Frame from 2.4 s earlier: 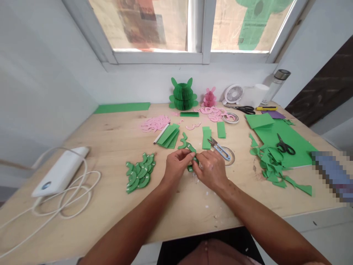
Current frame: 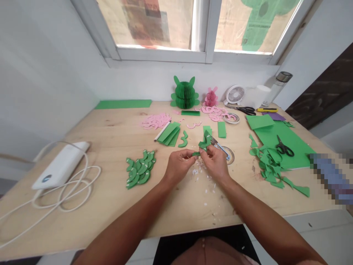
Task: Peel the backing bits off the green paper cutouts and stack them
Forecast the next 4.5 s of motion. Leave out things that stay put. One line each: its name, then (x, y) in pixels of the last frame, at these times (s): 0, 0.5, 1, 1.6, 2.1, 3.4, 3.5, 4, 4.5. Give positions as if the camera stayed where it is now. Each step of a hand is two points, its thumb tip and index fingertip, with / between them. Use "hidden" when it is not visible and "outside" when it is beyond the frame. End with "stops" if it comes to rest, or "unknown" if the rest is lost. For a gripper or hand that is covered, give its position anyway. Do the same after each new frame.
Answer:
curved green paper cutout: (204, 145) (200, 144) (199, 144) (199, 143) (194, 151) (194, 163) (194, 163) (195, 163) (197, 164)
left hand: (198, 158)/(199, 157) (198, 156)/(198, 156) (196, 154)/(196, 158) (195, 153)/(196, 155) (193, 150)/(192, 152) (191, 148)/(192, 149) (191, 148)/(191, 151) (189, 146)/(193, 149) (193, 154)/(198, 145)
right hand: (201, 150)/(201, 157) (199, 150)/(200, 151) (199, 150)/(201, 152) (201, 147)/(202, 152) (198, 151)/(197, 153) (194, 155)/(197, 158) (194, 156)/(196, 160) (196, 154)/(197, 156) (197, 154)/(198, 157)

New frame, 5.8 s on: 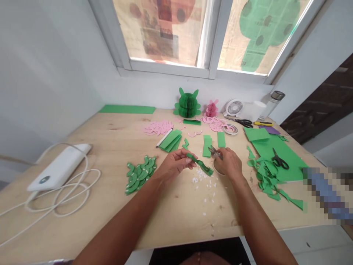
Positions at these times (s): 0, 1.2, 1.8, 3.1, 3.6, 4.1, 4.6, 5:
curved green paper cutout: (200, 163) (198, 167) (194, 170) (194, 169) (197, 165) (196, 164) (185, 171) (191, 168)
blue-handled thread snips: (217, 153) (208, 152) (199, 162) (198, 162) (199, 161) (206, 151) (203, 156) (206, 158)
left hand: (192, 161)/(192, 157) (188, 161)/(188, 157) (185, 160)/(184, 156) (188, 158)/(185, 155) (188, 158)/(184, 154) (188, 158)/(187, 154) (194, 160)/(192, 159) (198, 165)/(198, 165)
right hand: (218, 156)/(217, 154) (209, 159)/(207, 152) (201, 169)/(196, 160) (198, 168)/(193, 160) (200, 168)/(194, 160) (206, 156)/(204, 152) (203, 162)/(202, 155) (200, 165)/(201, 163)

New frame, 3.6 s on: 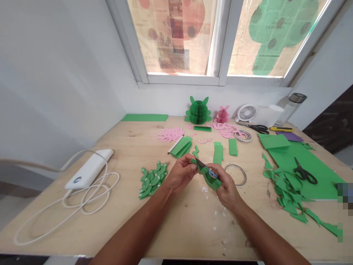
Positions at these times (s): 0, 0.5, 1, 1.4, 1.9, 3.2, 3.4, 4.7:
curved green paper cutout: (206, 174) (206, 173) (194, 179) (201, 176) (205, 170) (204, 159) (203, 158) (195, 158)
blue-handled thread snips: (208, 171) (216, 160) (214, 165) (217, 167) (223, 163) (229, 159) (229, 159) (216, 162)
left hand: (197, 167)/(194, 162) (198, 166)/(196, 162) (204, 169)/(202, 167) (208, 174)/(209, 173) (211, 177)/(211, 166) (203, 164)/(200, 164) (205, 166)/(201, 165) (203, 165)/(197, 165)
right hand: (209, 177)/(204, 168) (216, 165)/(215, 160) (214, 171)/(212, 164) (210, 174)/(211, 172) (215, 167)/(218, 168) (218, 164)/(222, 165) (218, 164)/(222, 166) (214, 167)/(209, 170)

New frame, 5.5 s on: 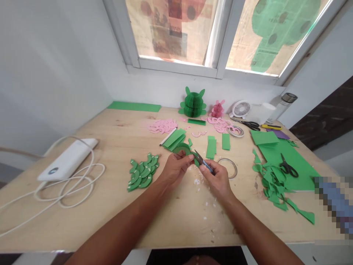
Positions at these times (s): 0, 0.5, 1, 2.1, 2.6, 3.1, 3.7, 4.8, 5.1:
curved green paper cutout: (188, 149) (187, 149) (186, 149) (187, 149) (187, 149) (195, 153) (195, 153) (187, 149) (188, 149)
left hand: (195, 157)/(189, 156) (196, 157)/(188, 158) (195, 156)/(191, 153) (195, 157)/(189, 156) (195, 156)/(192, 152) (201, 162)/(195, 162) (199, 160)/(194, 161) (195, 157)/(189, 158) (195, 157)/(191, 156)
right hand: (200, 167)/(198, 166) (201, 167)/(198, 167) (204, 164)/(200, 165) (201, 168)/(198, 169) (207, 162)/(203, 165) (202, 166)/(205, 168) (203, 165)/(206, 166) (202, 165)/(199, 167) (202, 165)/(199, 168)

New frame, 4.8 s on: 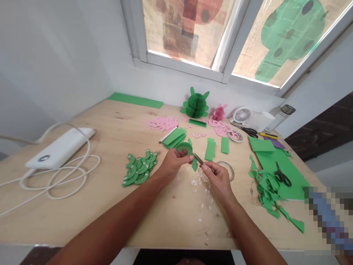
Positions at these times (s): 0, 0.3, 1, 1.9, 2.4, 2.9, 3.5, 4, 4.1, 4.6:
curved green paper cutout: (189, 149) (190, 149) (190, 150) (191, 150) (189, 149) (189, 150) (189, 149) (190, 151) (193, 153) (198, 157)
left hand: (196, 158)/(190, 158) (197, 158)/(192, 157) (196, 157)/(193, 154) (196, 159)/(195, 155) (195, 156)/(193, 153) (195, 156)/(193, 154) (194, 155)/(192, 152) (196, 157)/(196, 155) (198, 161)/(198, 159) (203, 166)/(200, 167)

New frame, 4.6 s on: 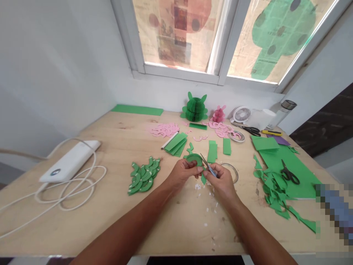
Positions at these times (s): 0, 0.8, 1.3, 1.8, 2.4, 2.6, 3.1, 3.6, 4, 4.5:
curved green paper cutout: (199, 160) (203, 171) (203, 174) (204, 171) (203, 171) (204, 170) (200, 172) (204, 169) (204, 165) (203, 165)
blue-handled thread snips: (209, 167) (211, 165) (211, 165) (214, 163) (213, 164) (214, 163) (214, 162) (218, 161) (217, 160) (222, 158)
left hand: (204, 170)/(201, 171) (202, 167)/(201, 168) (200, 164)/(198, 166) (199, 164)/(201, 162) (199, 162)/(199, 162) (200, 164)/(200, 162) (202, 165)/(200, 166) (206, 174)/(205, 167) (201, 169)/(200, 169) (202, 168)/(202, 162)
right hand: (203, 171)/(204, 174) (204, 170)/(205, 170) (204, 171)/(207, 173) (206, 169)/(210, 171) (206, 169)/(209, 170) (207, 168)/(210, 170) (207, 168)/(207, 164) (210, 165)/(213, 166) (210, 165)/(212, 162) (214, 163)/(218, 164)

